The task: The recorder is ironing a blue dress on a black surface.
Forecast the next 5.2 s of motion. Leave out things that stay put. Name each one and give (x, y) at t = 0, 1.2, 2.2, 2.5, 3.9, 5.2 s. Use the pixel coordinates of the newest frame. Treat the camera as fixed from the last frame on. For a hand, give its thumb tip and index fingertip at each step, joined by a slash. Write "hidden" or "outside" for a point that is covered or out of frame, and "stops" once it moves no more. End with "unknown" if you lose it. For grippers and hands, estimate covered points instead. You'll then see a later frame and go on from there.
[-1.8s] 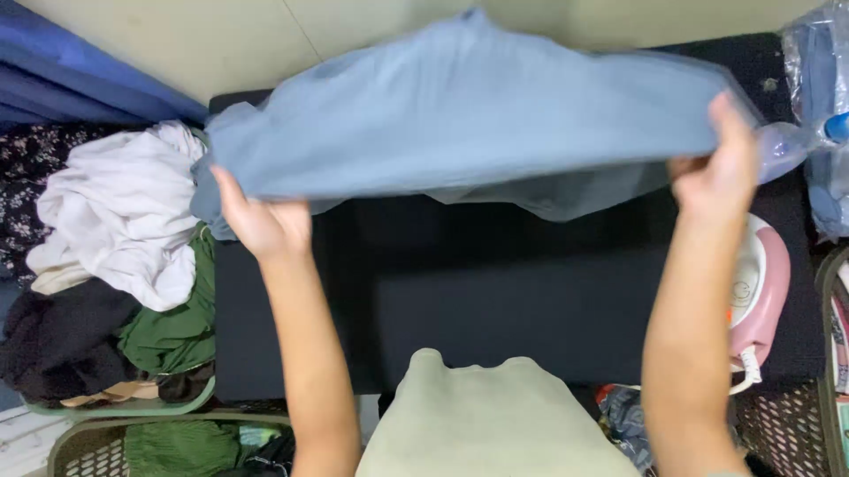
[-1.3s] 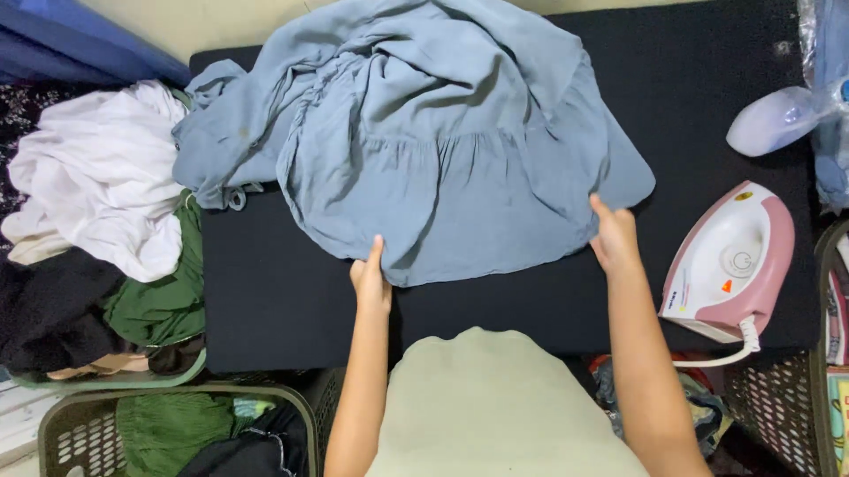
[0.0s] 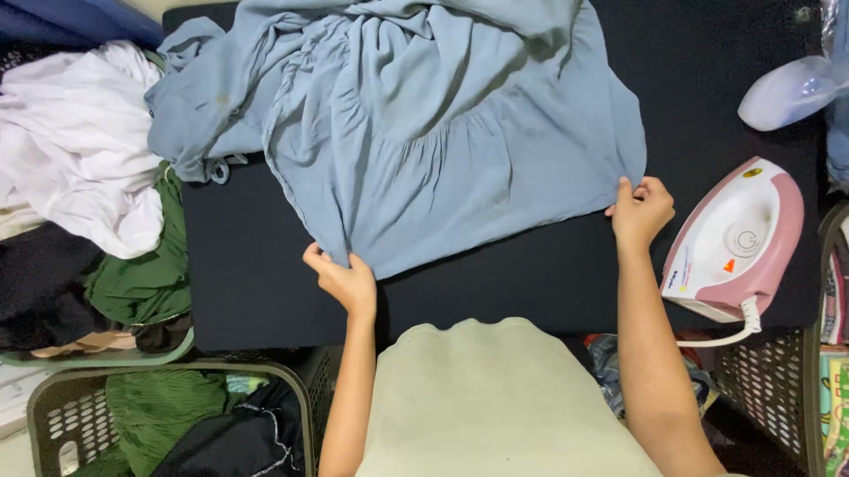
light blue dress: (418, 126) (411, 142) (410, 143) (413, 146) (412, 168) (428, 157)
pink and white iron: (736, 241) (736, 241) (736, 241) (736, 241) (580, 265) (498, 267)
left hand: (348, 252)/(318, 243) (434, 253)/(427, 228) (490, 218)/(480, 177) (488, 225)/(484, 187) (412, 300)/(420, 288) (376, 301)/(380, 297)
right hand: (623, 179)/(626, 190) (591, 202)/(623, 186) (553, 194)/(559, 160) (584, 226)/(595, 196) (539, 256)/(570, 253) (441, 292)/(480, 284)

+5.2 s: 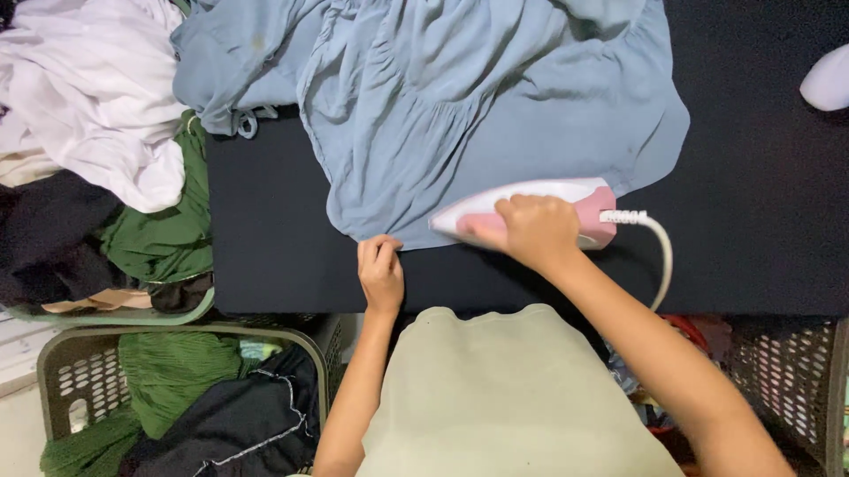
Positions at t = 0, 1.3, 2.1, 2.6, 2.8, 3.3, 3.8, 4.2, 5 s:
light blue dress: (458, 93) (460, 93) (456, 86) (440, 75) (436, 76) (432, 60) stops
pink and white iron: (528, 215) (606, 199) (625, 202) (615, 183) (607, 150) (587, 61) (559, 75) (546, 122) (528, 124)
left hand: (393, 249)/(398, 244) (387, 247)/(390, 246) (394, 241)/(397, 235) (559, 101)/(566, 70) (560, 75)/(561, 42) (520, 41)/(528, 27) (496, 12)/(509, 9) (487, 32)/(492, 29) outside/(490, 9)
right hand: (468, 237)/(509, 230) (564, 174)/(588, 181) (595, 191)/(620, 177) (595, 208)/(618, 188) (582, 188)/(603, 162) (564, 98)/(588, 73) (544, 113)/(565, 87) (531, 176)/(547, 151) (512, 184)/(529, 162)

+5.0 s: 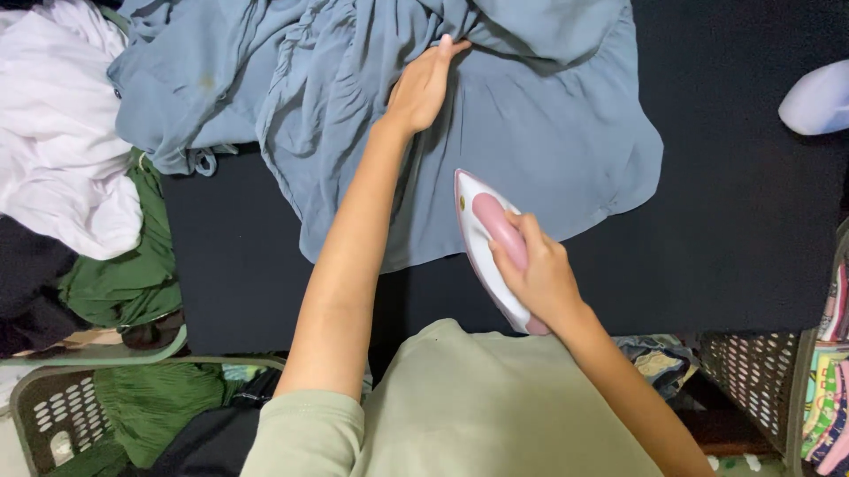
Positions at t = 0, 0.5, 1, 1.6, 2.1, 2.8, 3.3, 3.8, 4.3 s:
light blue dress: (398, 103) (398, 101) (415, 106) (409, 104) (423, 104) (438, 103) (424, 47) (477, 11) (446, 100)
pink and white iron: (504, 249) (502, 244) (610, 337) (705, 314) outside stops
left hand: (443, 40)/(462, 45) (441, 40)/(460, 49) (457, 250)/(456, 221) (429, 256)/(431, 246) (491, 255)/(496, 241) (309, 124)/(352, 93) (191, 25)/outside outside (355, 239)/(343, 230)
right hand: (492, 237)/(508, 214) (479, 214)/(491, 188) (553, 269)/(562, 237) (689, 237)/(711, 215) (551, 242)/(536, 249) (786, 250)/(741, 197) (819, 48)/(768, 16) outside (638, 182)/(636, 172)

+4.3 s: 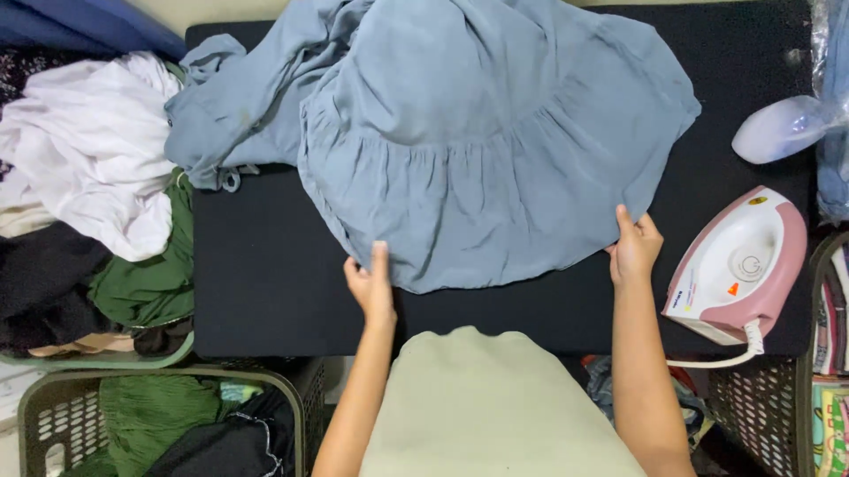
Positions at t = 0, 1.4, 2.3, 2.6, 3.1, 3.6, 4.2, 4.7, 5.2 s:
light blue dress: (451, 133) (435, 141) (445, 156) (443, 153) (457, 142) (456, 146) (449, 151) (452, 150) (458, 153)
pink and white iron: (738, 265) (629, 238) (625, 259) (625, 259) (625, 259) (625, 259) (621, 254) (581, 255) (526, 256)
left hand: (368, 247)/(358, 243) (471, 266)/(471, 257) (393, 179)/(378, 157) (398, 226)/(362, 217) (410, 251)/(410, 259) (397, 259)/(397, 263) (395, 254)/(394, 267) (384, 261)/(388, 275) (376, 267)/(382, 271)
right hand: (623, 206)/(621, 198) (640, 244)/(642, 209) (555, 150)/(560, 148) (527, 223)/(528, 216) (450, 280)/(434, 265) (433, 297)/(418, 267) (606, 241)/(637, 249) (545, 257)/(590, 258) (487, 266)/(535, 273)

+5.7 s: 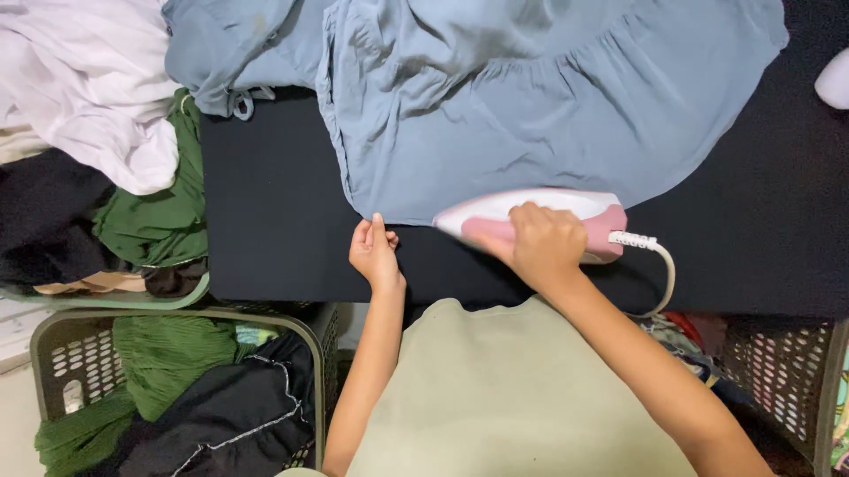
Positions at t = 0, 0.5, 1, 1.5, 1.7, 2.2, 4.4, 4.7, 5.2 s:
light blue dress: (491, 86) (503, 85) (509, 80) (514, 80) (506, 80) (499, 77) (527, 29) (527, 29) (489, 51)
pink and white iron: (533, 224) (496, 221) (488, 215) (478, 214) (478, 217) (626, 219) (611, 230) (675, 219) (650, 231)
left hand: (377, 217)/(378, 217) (363, 208)/(363, 211) (351, 194)/(348, 196) (351, 195)/(348, 198) (350, 198)/(346, 200) (351, 199)/(347, 202) (479, 358)/(463, 375) (550, 108)/(542, 110) (557, 59)/(550, 48)
right hand: (472, 233)/(523, 236) (443, 242)/(470, 215) (439, 239)/(465, 212) (423, 240)/(446, 212) (421, 241)/(445, 216) (557, 227)/(590, 202) (523, 240)/(560, 229) (626, 216)/(652, 196) (632, 251)/(654, 210)

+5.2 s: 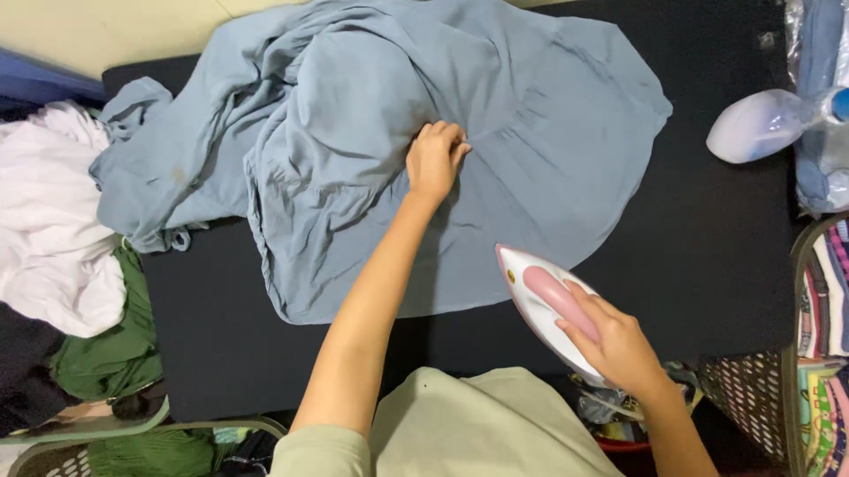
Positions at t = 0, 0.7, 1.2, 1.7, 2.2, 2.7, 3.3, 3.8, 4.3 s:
light blue dress: (405, 152) (400, 156) (403, 165) (409, 174) stops
pink and white iron: (560, 313) (515, 272) (490, 230) (502, 313) (467, 287) (450, 256) (440, 295) (467, 308) (567, 327)
left hand: (468, 148)/(460, 140) (428, 151)/(449, 119) (420, 146)/(450, 120) (410, 165)/(435, 135) (404, 168)/(437, 135) (398, 152)/(404, 137) (389, 141)/(408, 143) (388, 138)/(405, 140) (440, 325)/(429, 284)
right hand: (562, 318)/(574, 276) (511, 267)/(518, 221) (487, 220)/(498, 178) (495, 308)/(497, 264) (462, 279)/(469, 231) (441, 241)/(448, 204) (430, 284)/(441, 248) (461, 303)/(462, 263) (569, 328)/(576, 285)

